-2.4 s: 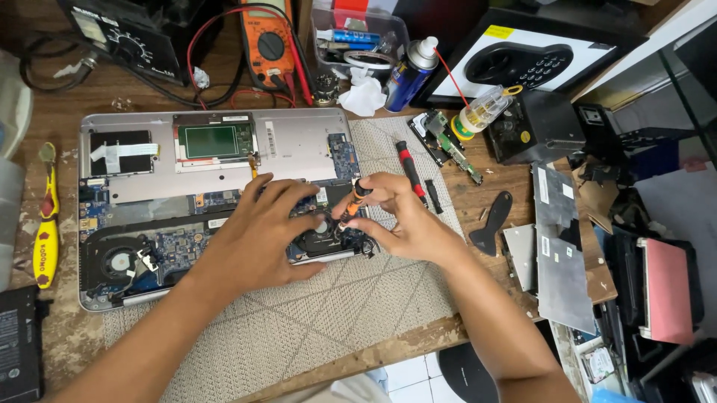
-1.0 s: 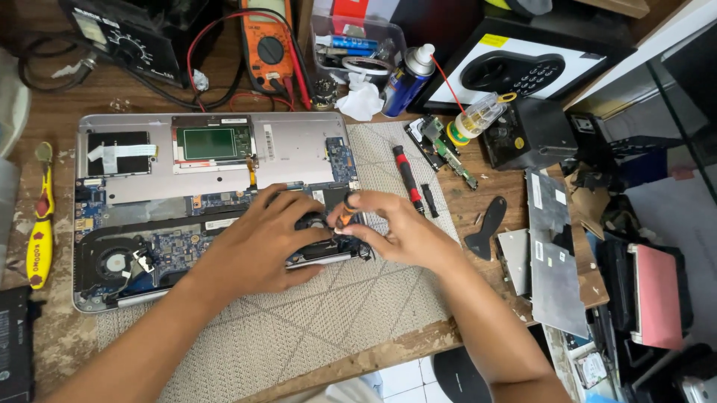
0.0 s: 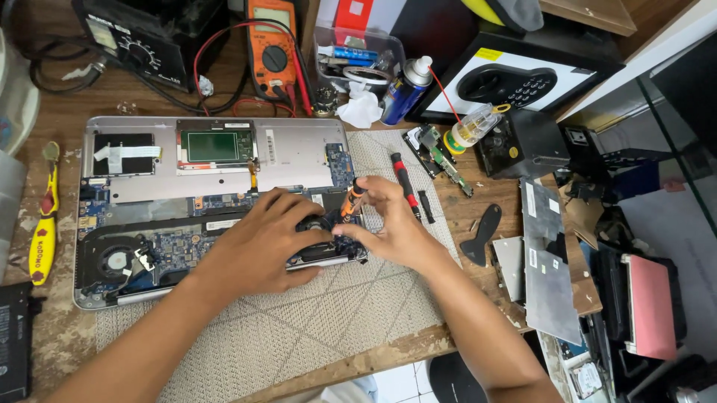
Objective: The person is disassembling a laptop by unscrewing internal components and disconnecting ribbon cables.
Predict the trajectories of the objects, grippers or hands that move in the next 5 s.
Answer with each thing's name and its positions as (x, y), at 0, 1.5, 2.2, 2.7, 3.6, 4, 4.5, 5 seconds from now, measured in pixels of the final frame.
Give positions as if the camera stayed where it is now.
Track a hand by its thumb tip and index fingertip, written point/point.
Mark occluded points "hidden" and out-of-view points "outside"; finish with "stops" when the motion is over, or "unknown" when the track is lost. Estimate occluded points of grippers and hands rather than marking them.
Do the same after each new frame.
orange and black precision screwdriver: (350, 203) (346, 207) (370, 184) (360, 195) (357, 188) (209, 186) (188, 183) (208, 196)
left hand: (317, 272)/(323, 243) (316, 273)/(322, 230) (326, 239)/(323, 235) (327, 232)/(308, 235) (284, 229)/(276, 222) (91, 186)/(94, 180) (113, 282)/(118, 242) (80, 278)/(85, 271)
right hand: (343, 229)/(355, 181) (346, 230)/(353, 187) (353, 207)/(405, 144) (341, 221)/(386, 159) (336, 214)/(394, 159) (199, 215)/(238, 130) (177, 197)/(214, 142) (191, 212)/(233, 157)

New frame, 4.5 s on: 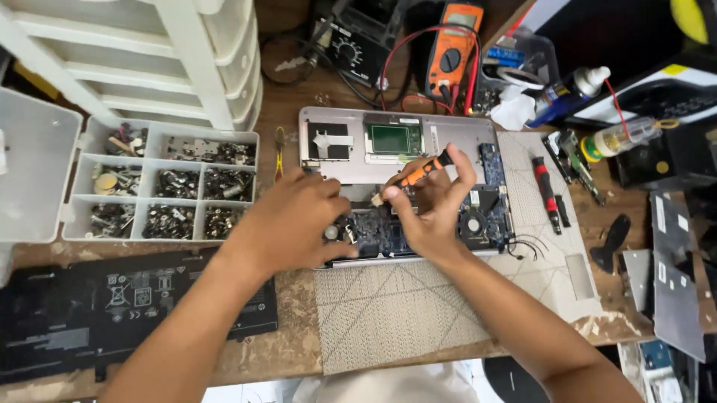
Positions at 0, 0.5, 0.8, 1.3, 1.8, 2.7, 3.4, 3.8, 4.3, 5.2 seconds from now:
orange and black precision screwdriver: (414, 177) (432, 191) (424, 186) (396, 191) (391, 184) (374, 188) (363, 198) (366, 190) (367, 193) (358, 196)
left hand: (347, 252)/(342, 219) (319, 246)/(322, 240) (310, 253)/(316, 242) (319, 191)/(323, 191) (313, 193)/(317, 195) (310, 215)/(316, 209) (326, 205)/(330, 201) (374, 204)/(381, 164) (376, 187)/(383, 181) (379, 204)/(372, 187)
right hand: (395, 186)/(453, 145) (407, 201)/(471, 161) (405, 198)/(462, 157) (378, 205)/(432, 159) (381, 200)/(427, 153) (367, 204)/(400, 164) (356, 211)/(367, 177) (352, 205)/(369, 175) (350, 213)/(355, 178) (356, 210)/(349, 195)

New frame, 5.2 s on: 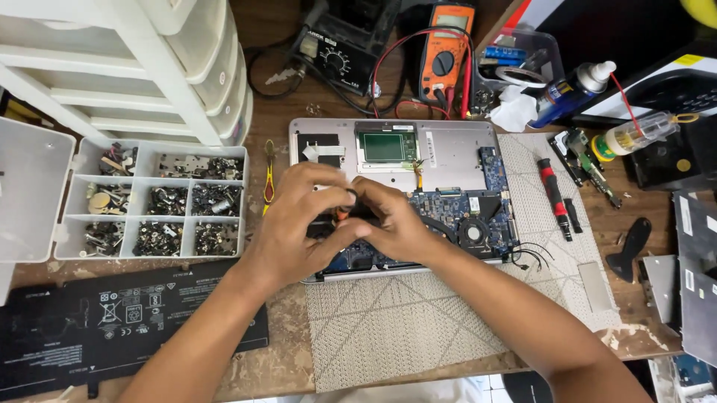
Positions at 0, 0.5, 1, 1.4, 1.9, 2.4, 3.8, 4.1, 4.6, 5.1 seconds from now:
orange and black precision screwdriver: (343, 209) (342, 208) (345, 209) (352, 194) (351, 200) (349, 198) (342, 194) (343, 187) (348, 192) (352, 197)
left hand: (362, 218)/(353, 201) (360, 216)/(355, 200) (356, 225)/(362, 194) (362, 200)/(370, 193) (356, 211)/(362, 194) (366, 199)/(363, 188) (353, 189)/(353, 184) (366, 193)/(357, 186) (369, 193)/(358, 186) (370, 199)/(368, 183)
right hand: (344, 223)/(338, 208) (344, 218)/(336, 213) (347, 214)/(335, 218) (345, 216)/(342, 203) (344, 216)/(337, 201) (345, 222)/(342, 211) (374, 209)/(370, 235) (367, 204)/(355, 192) (353, 212)/(347, 204) (350, 214)/(343, 216)

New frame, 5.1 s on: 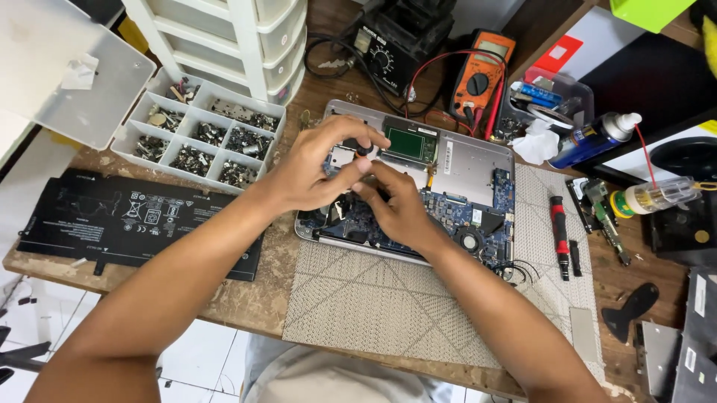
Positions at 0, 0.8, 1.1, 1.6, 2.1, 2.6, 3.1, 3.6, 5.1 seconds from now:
orange and black precision screwdriver: (361, 160) (360, 166) (360, 157) (361, 161) (362, 160) (364, 161) (364, 159) (387, 155) (389, 155)
left hand: (375, 160)/(376, 147) (367, 153)/(377, 143) (380, 166)/(371, 148) (379, 169)/(375, 154) (378, 170)/(372, 152) (377, 164)/(373, 152) (374, 157)/(377, 146) (352, 158)/(359, 158) (333, 196)/(335, 200)
right hand: (356, 181)/(349, 180) (358, 176)/(350, 181) (351, 185)/(348, 175) (348, 189)/(351, 178) (352, 188)/(354, 172) (349, 191)/(347, 179) (355, 182)/(346, 172) (369, 173)/(373, 161) (367, 175)/(376, 165)

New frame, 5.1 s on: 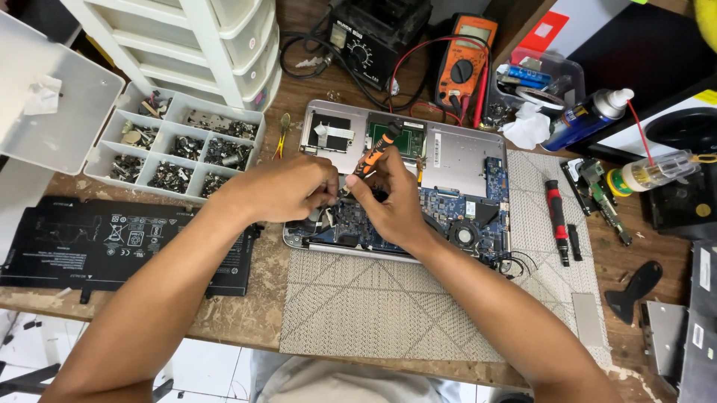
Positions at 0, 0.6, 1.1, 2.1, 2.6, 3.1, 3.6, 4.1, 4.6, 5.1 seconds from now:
orange and black precision screwdriver: (375, 154) (375, 156) (377, 154) (375, 162) (378, 163) (336, 190) (312, 204) (312, 203) (299, 209) (314, 213)
left hand: (322, 201)/(324, 205) (307, 204)/(323, 198) (316, 199)/(324, 196) (319, 199)/(323, 194) (328, 192)/(327, 196) (333, 170)/(327, 161) (319, 169)/(331, 180) (313, 180)/(328, 196) (307, 184)/(333, 207) (307, 184)/(331, 203)
right hand: (354, 178)/(362, 166) (356, 175)/(363, 163) (355, 175)/(362, 164) (355, 176)/(362, 162) (354, 175)/(364, 162) (314, 209)/(315, 199) (319, 214)/(309, 180) (317, 216)/(303, 185) (269, 214)/(270, 206) (288, 230)/(291, 208)

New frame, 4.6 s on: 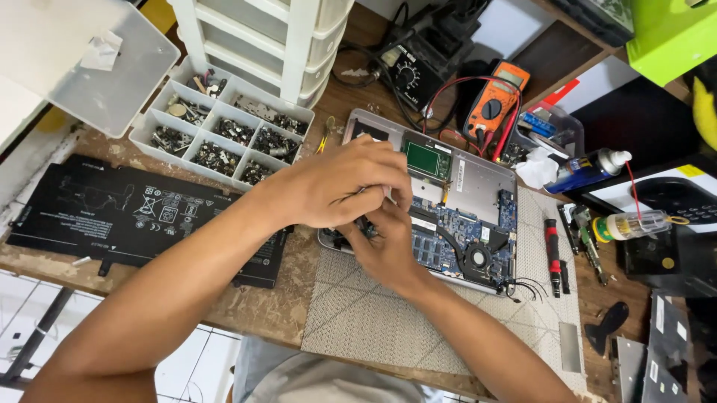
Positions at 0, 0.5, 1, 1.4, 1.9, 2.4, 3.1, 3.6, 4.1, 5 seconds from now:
orange and black precision screwdriver: (363, 210) (370, 216) (350, 208) (352, 211) (350, 205) (346, 212) stops
left hand: (379, 188)/(395, 214) (378, 189)/(393, 210) (369, 198)/(380, 200) (362, 199)/(371, 204) (378, 200)/(383, 200) (367, 200)/(376, 215) (366, 203)/(372, 212) (365, 204)/(373, 213) (358, 203)/(370, 211) (370, 202)/(370, 209)
right hand: (331, 211)/(331, 203) (335, 229)/(341, 208) (349, 222)/(328, 218) (340, 227)/(329, 207) (348, 219)/(330, 210) (340, 230)/(333, 197) (346, 228)/(334, 218) (341, 233)/(330, 219) (337, 231)/(327, 211) (335, 231)/(327, 203)

